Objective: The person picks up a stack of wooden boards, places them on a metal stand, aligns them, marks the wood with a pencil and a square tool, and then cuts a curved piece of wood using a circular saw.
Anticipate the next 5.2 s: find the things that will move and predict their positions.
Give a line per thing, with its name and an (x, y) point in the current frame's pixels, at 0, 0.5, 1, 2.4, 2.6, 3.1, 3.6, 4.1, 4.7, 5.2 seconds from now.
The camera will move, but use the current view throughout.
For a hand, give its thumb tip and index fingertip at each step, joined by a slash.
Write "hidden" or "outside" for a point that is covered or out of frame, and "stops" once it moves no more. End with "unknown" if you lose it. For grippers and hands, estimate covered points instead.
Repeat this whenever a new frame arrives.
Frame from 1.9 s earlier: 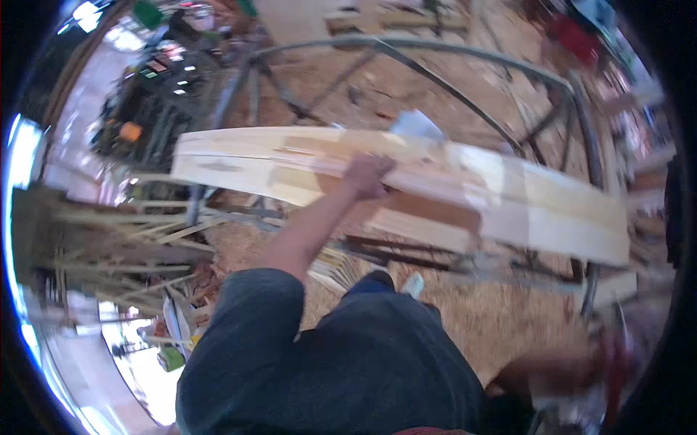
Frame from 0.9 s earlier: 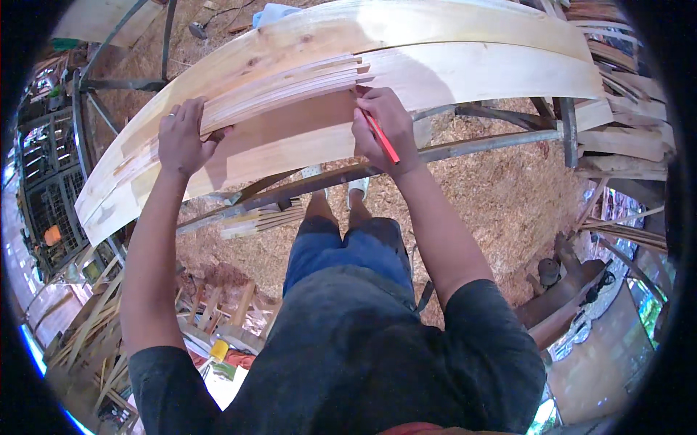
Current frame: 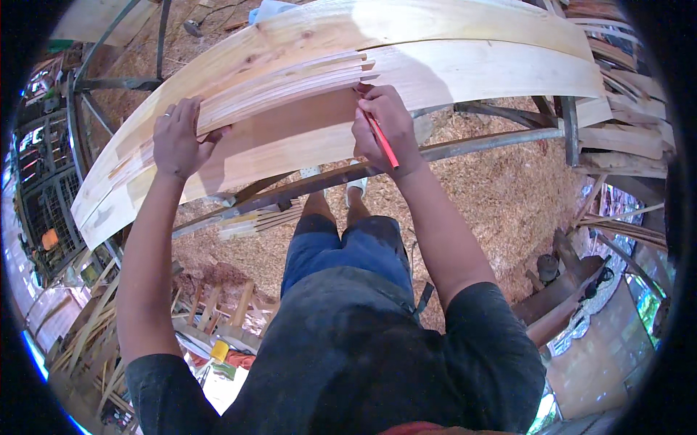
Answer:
stack of short wooden boards: (242, 111) (236, 119) (235, 124) (226, 123) (227, 123) (238, 118) (242, 117) stops
red carpenter's pencil: (379, 136) (386, 134) (402, 136) (404, 128) (404, 130) (383, 139) stops
right hand: (362, 114)/(366, 105) (361, 109)/(361, 103) (374, 112)/(375, 104) (377, 108)/(377, 100) (375, 112)/(374, 102) (363, 118)/(366, 108) stops

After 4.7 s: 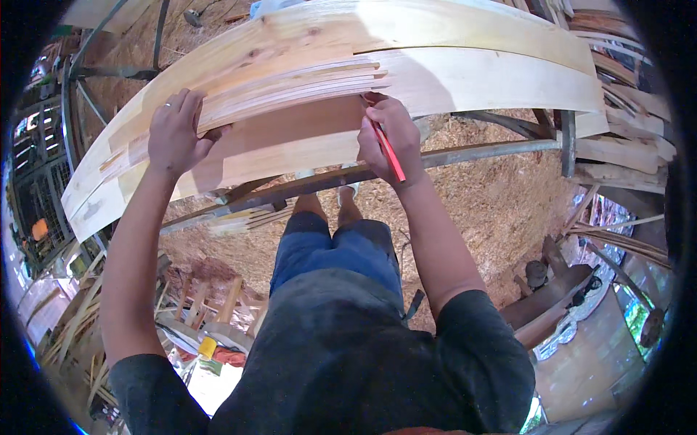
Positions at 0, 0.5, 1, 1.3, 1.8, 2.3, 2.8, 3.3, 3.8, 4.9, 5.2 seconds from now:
stack of short wooden boards: (244, 113) (243, 112) (242, 111) (236, 114) (203, 128) (206, 114) (228, 97) (232, 95) (227, 98) (222, 99) (202, 121)
red carpenter's pencil: (386, 147) (386, 148) (387, 148) (318, 221) (206, 206) (144, 196) (146, 192) (145, 192) (144, 193) (149, 196) (192, 172)
left hand: (221, 129)/(200, 95) (222, 128)/(202, 96) (222, 128)/(203, 97) (220, 132)/(201, 101) (238, 127)/(234, 84) (240, 100)/(249, 86) (267, 88)/(274, 74) (272, 85)/(279, 71) (263, 89)/(271, 70) (261, 89)/(269, 74) (244, 112)/(245, 79)
right hand: (368, 120)/(371, 113) (368, 120)/(370, 111) (368, 122)/(372, 114) (302, 220)/(293, 199) (177, 229)/(177, 220) (148, 199)/(136, 199) (150, 194)/(139, 194) (150, 194)/(137, 195) (149, 194)/(136, 195) (149, 206)/(147, 197) (199, 226)/(192, 211)

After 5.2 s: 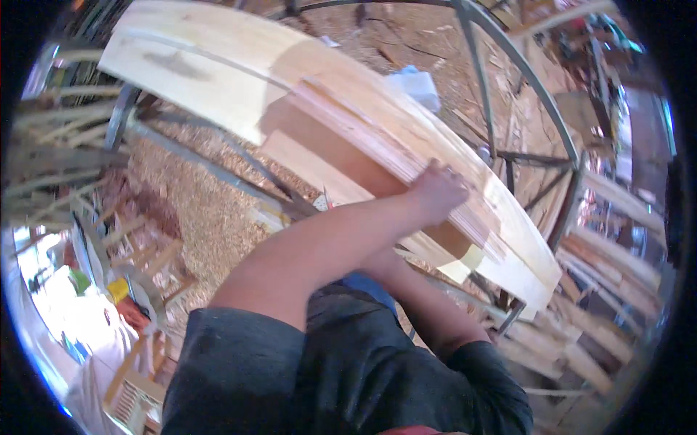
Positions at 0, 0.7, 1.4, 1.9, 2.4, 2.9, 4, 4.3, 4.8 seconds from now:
stack of short wooden boards: (392, 161) (403, 175) (392, 173) (392, 174) (400, 175) (395, 162) (379, 182) (426, 184) (389, 183)
red carpenter's pencil: (380, 201) (497, 267) (494, 263) (493, 263) (505, 256) (488, 235) (478, 245) (479, 238) (407, 281)
left hand: (442, 207)/(459, 192) (422, 200)/(440, 175) (422, 208)/(445, 181) (422, 208)/(445, 182) (422, 203)/(442, 180) (411, 186)/(425, 163) (398, 212)/(420, 178) (375, 255)/(377, 237) (298, 307)/(293, 304)
right hand: (331, 237)/(330, 217) (491, 258)/(498, 256) (490, 252)/(492, 249) (487, 253)/(489, 250) (490, 251)/(510, 243) (477, 241)/(488, 234) (462, 251)/(480, 238) (473, 237)/(481, 231) (399, 286)/(387, 271)

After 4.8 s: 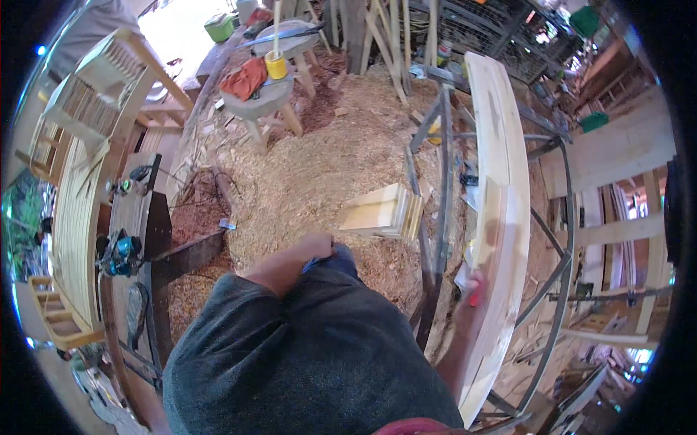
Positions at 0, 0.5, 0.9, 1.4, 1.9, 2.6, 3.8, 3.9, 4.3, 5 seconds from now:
red carpenter's pencil: (476, 289) (372, 256) (356, 218) (344, 229) (331, 242) (357, 362) (431, 360) (431, 361) (430, 372) (463, 377)
metal combination square: (268, 91) (268, 91) (268, 91) (263, 106) (322, 190) (405, 342) (477, 355) stops
left hand: (333, 252)/(329, 248) (266, 165)/(264, 167) (254, 106)/(242, 104) (254, 115)/(247, 118) (306, 175)/(304, 173) (396, 336)/(391, 327) (487, 346)/(491, 341) (486, 346)/(491, 340) (481, 347)/(485, 343) (478, 348)/(481, 343)
right hand: (477, 283)/(470, 277) (360, 250)/(364, 255) (344, 214)/(346, 224) (331, 211)/(334, 223) (334, 229)/(339, 234) (373, 355)/(366, 352) (446, 355)/(436, 352) (446, 356)/(436, 353) (445, 369)/(437, 365) (471, 372)/(471, 370)

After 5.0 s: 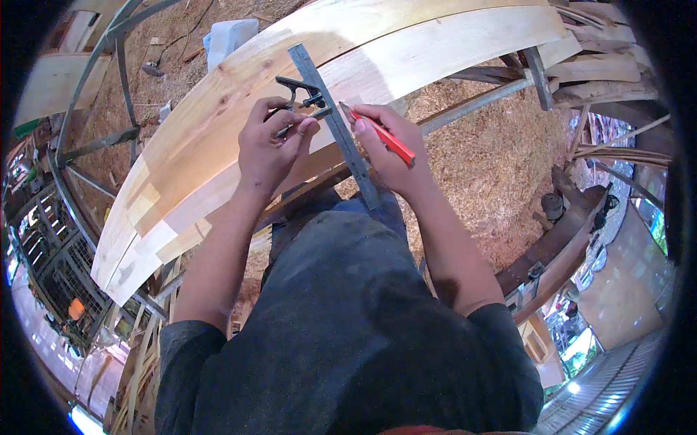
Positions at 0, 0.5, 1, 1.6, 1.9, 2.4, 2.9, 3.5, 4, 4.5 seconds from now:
red carpenter's pencil: (380, 134) (372, 94) (404, 159) (228, 156) (161, 181) (79, 159) (150, 196) stops
metal combination square: (333, 122) (333, 123) (334, 116) (131, 164) (143, 204) (109, 191) (158, 236) stops
left hand: (314, 125)/(302, 119) (315, 127)/(302, 123) (315, 116)/(302, 114) (148, 166)/(170, 144) (156, 192)/(161, 173) (176, 205)/(166, 204) (145, 216)/(140, 216) (142, 222)/(142, 222) stops
right hand: (364, 125)/(359, 112) (350, 111)/(351, 110) (383, 151)/(376, 147) (200, 163)/(204, 152) (148, 192)/(146, 182) (85, 172)/(91, 163) (154, 209)/(152, 200) stops

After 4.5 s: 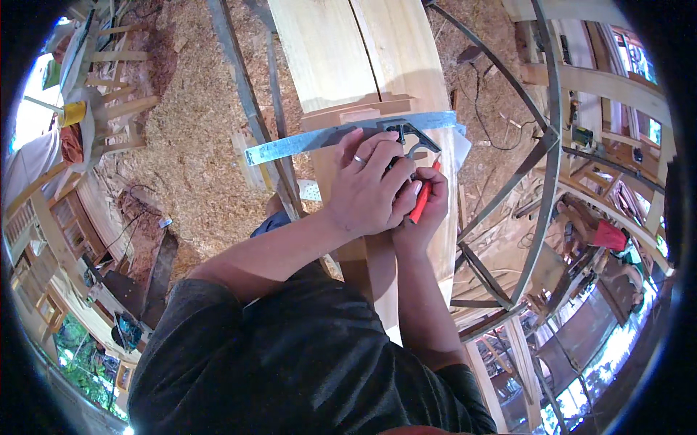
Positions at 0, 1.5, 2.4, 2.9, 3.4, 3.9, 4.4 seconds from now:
red carpenter's pencil: (424, 194) (460, 151) (393, 106) (411, 105) (434, 101) (468, 124) (404, 352)
metal combination square: (351, 133) (345, 126) (346, 130) (344, 131) (350, 132) (367, 127) (367, 110)
left hand: (414, 185)/(411, 169) (399, 174)/(390, 143) (410, 181)/(413, 144) (407, 181)/(409, 157) (411, 183)/(410, 158) (406, 182)/(403, 157) (379, 122)/(365, 85)
right hand: (407, 180)/(419, 173) (438, 143)/(440, 135) (374, 120)/(368, 111) (397, 115)/(388, 108) (409, 108)/(406, 102) (448, 131)/(443, 116) (403, 345)/(409, 340)

